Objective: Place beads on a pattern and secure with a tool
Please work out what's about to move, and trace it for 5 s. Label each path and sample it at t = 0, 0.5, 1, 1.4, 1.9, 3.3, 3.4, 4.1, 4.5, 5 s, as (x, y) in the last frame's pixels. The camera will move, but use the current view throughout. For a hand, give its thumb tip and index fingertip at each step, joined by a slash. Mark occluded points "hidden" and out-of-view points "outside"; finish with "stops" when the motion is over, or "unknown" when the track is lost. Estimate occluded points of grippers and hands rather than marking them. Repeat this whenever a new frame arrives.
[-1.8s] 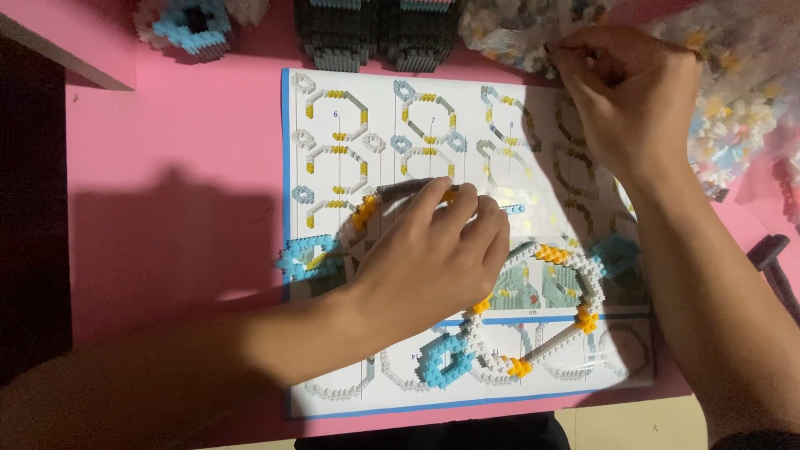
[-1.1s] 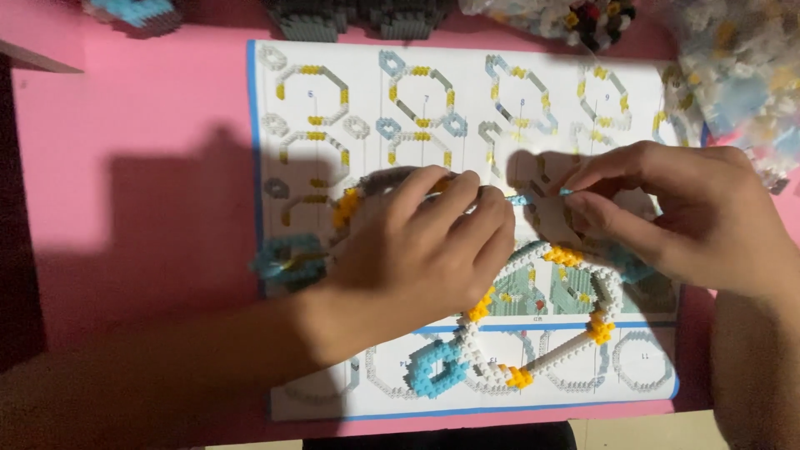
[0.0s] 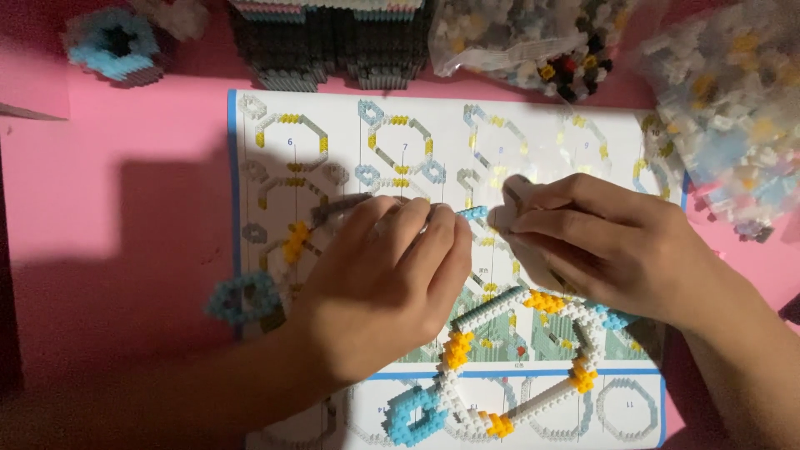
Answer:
open arc of white, yellow, grey and blue bricks: (325, 228) (325, 228) (312, 240) (377, 267) (383, 252) (384, 243) stops
tiny light blue brick: (501, 225) (504, 226) (499, 214) (500, 187) (456, 158) stops
left hand: (452, 228)/(457, 219) (449, 221)/(461, 212) (438, 200)/(436, 210) (403, 176)/(411, 189) (422, 239)/(424, 194) (436, 244)/(426, 213) (440, 247)/(432, 201) (435, 240)/(425, 216) (435, 240)/(428, 214) (441, 242)/(436, 203)
right hand: (513, 231)/(516, 225) (525, 239)/(515, 211) (517, 213)/(506, 208) (514, 195)/(512, 193) (472, 153)/(468, 150) (470, 156)/(471, 162) stops

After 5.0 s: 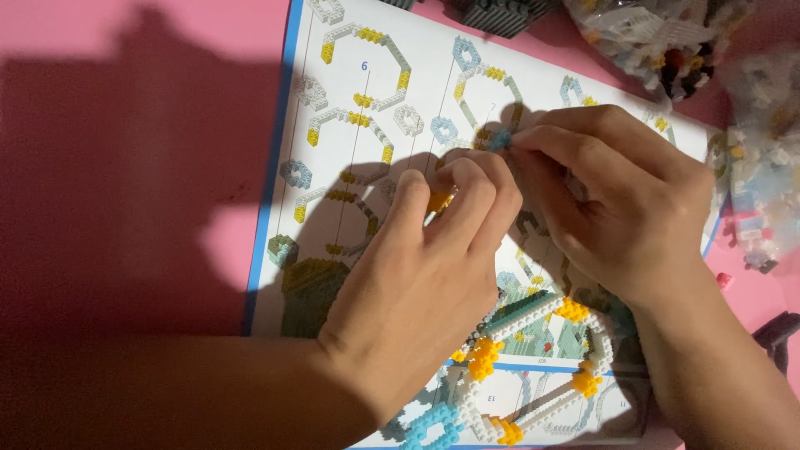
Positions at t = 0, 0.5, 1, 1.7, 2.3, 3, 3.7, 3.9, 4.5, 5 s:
open arc of white, yellow, grey and blue bricks: (438, 225) (440, 228) (439, 227) (435, 228) (439, 227) (432, 232) (391, 173) stops
tiny light blue brick: (505, 140) (507, 142) (506, 141) (502, 142) (510, 139) (511, 145) (558, 202) (559, 202) (550, 202) (541, 203)
left hand: (469, 229)/(466, 183) (462, 229)/(447, 204) (459, 229)/(446, 207) (460, 225)/(446, 204) (470, 228)/(490, 153) (483, 221)/(497, 155) (515, 216)/(518, 199) (517, 211)/(514, 204) (507, 208)/(503, 210) (508, 208)/(502, 210)
right hand: (523, 134)/(523, 141) (530, 132)/(526, 144) (526, 131)/(528, 143) (516, 146)/(516, 140) (551, 142)/(540, 130) (560, 156)/(550, 112) (588, 182)/(574, 173) (591, 190)/(568, 177) (555, 213)/(550, 180) (543, 218)/(539, 189)

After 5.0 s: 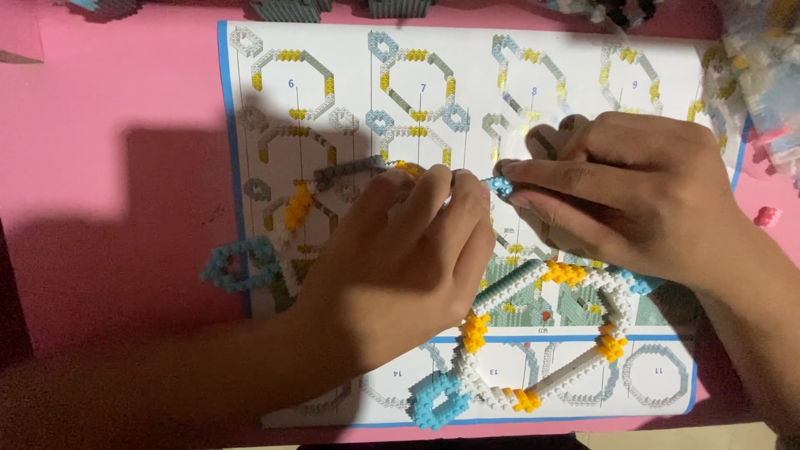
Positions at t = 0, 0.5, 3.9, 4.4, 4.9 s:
open arc of white, yellow, grey and blue bricks: (338, 188) (305, 161) (304, 151) stops
tiny light blue brick: (501, 188) (475, 150) (482, 143) stops
small light blue brick: hidden hidden hidden (679, 209) (498, 162)
left hand: (466, 199)/(461, 203) (435, 163)/(446, 156) (398, 158)/(400, 183) (404, 154)/(402, 168) (405, 140)/(413, 165)
right hand: (518, 200)/(509, 171) (573, 141)/(579, 151) unknown

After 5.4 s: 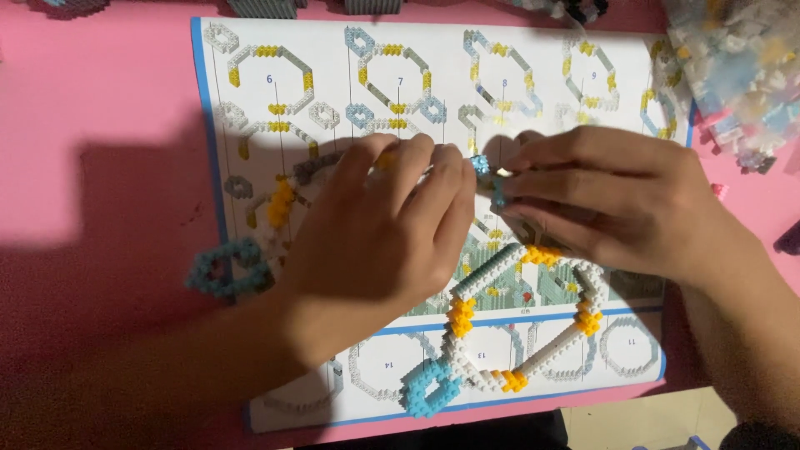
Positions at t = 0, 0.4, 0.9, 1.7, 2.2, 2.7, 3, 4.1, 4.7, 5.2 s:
small light blue brick: (498, 194) (499, 180) (505, 182) (483, 172) (481, 169) (478, 168) (478, 168) (477, 167) (480, 167) (481, 177)
right hand: (513, 211)/(507, 184) (512, 210)/(500, 184) (517, 207)/(526, 186) (501, 195)/(493, 180) (496, 197)/(493, 178) (501, 195)/(494, 180) (495, 192)/(493, 179) (502, 195)/(493, 176) (501, 196)/(492, 177) (513, 192)/(497, 174)

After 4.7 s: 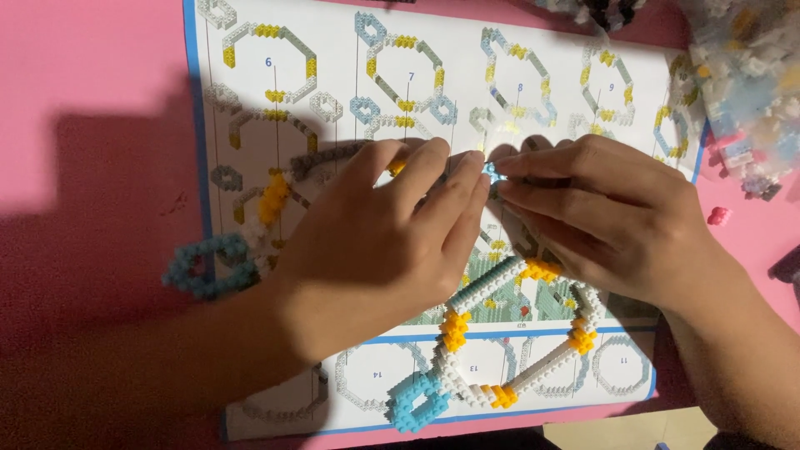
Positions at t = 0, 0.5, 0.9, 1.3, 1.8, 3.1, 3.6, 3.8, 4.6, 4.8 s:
open arc of white, yellow, grey and blue bricks: (314, 172) (309, 173) (334, 167) stops
small light blue brick: (496, 177) (496, 187) (499, 184) (499, 184) (499, 184) (508, 183) (506, 182) (506, 182) (479, 170) (479, 170)
left hand: (464, 191)/(481, 167) (453, 194)/(477, 177) (445, 142)/(485, 116) (459, 165)/(451, 145) (424, 200)/(413, 261) (481, 264)/(495, 200) (480, 264)/(497, 196) (478, 261)/(499, 195) (480, 270)/(478, 196) (484, 263)/(483, 184)
right hand: (513, 208)/(504, 187) (525, 204)/(509, 185) (538, 161)/(529, 151) (555, 153)/(550, 149) (553, 179)/(544, 176) (546, 187)/(528, 174) (538, 197)/(513, 172) (539, 194)/(513, 172) (559, 210)/(535, 181) (643, 105)/(621, 114)

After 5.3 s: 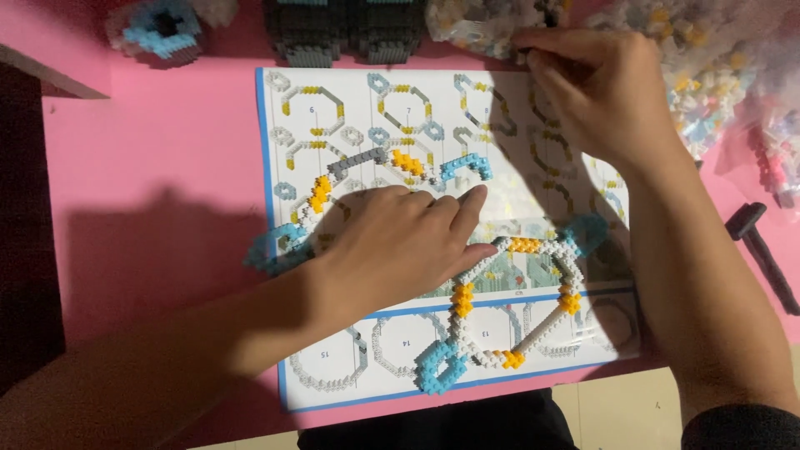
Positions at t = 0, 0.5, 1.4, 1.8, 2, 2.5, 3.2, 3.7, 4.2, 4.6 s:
little light blue brick piece: hidden hidden hidden hidden hidden hidden hidden (518, 125) (509, 165) (485, 216)
left hand: (489, 253)/(478, 185) (486, 251)/(477, 189) (323, 320)/(324, 306) (317, 336)/(322, 321) (322, 335)/(326, 319) (313, 324)/(320, 313) (280, 318)/(290, 309) (307, 315)/(313, 307) (471, 246)/(482, 185) (447, 256)/(448, 214)
right hand: (541, 57)/(515, 49) (533, 67)/(500, 60) (504, 67)/(487, 55) (487, 83)/(485, 71) (489, 84)/(484, 73) (473, 89)/(497, 75) (503, 31)/(511, 31) (541, 118)/(531, 120) (505, 175)/(506, 165) (498, 219)/(495, 210)

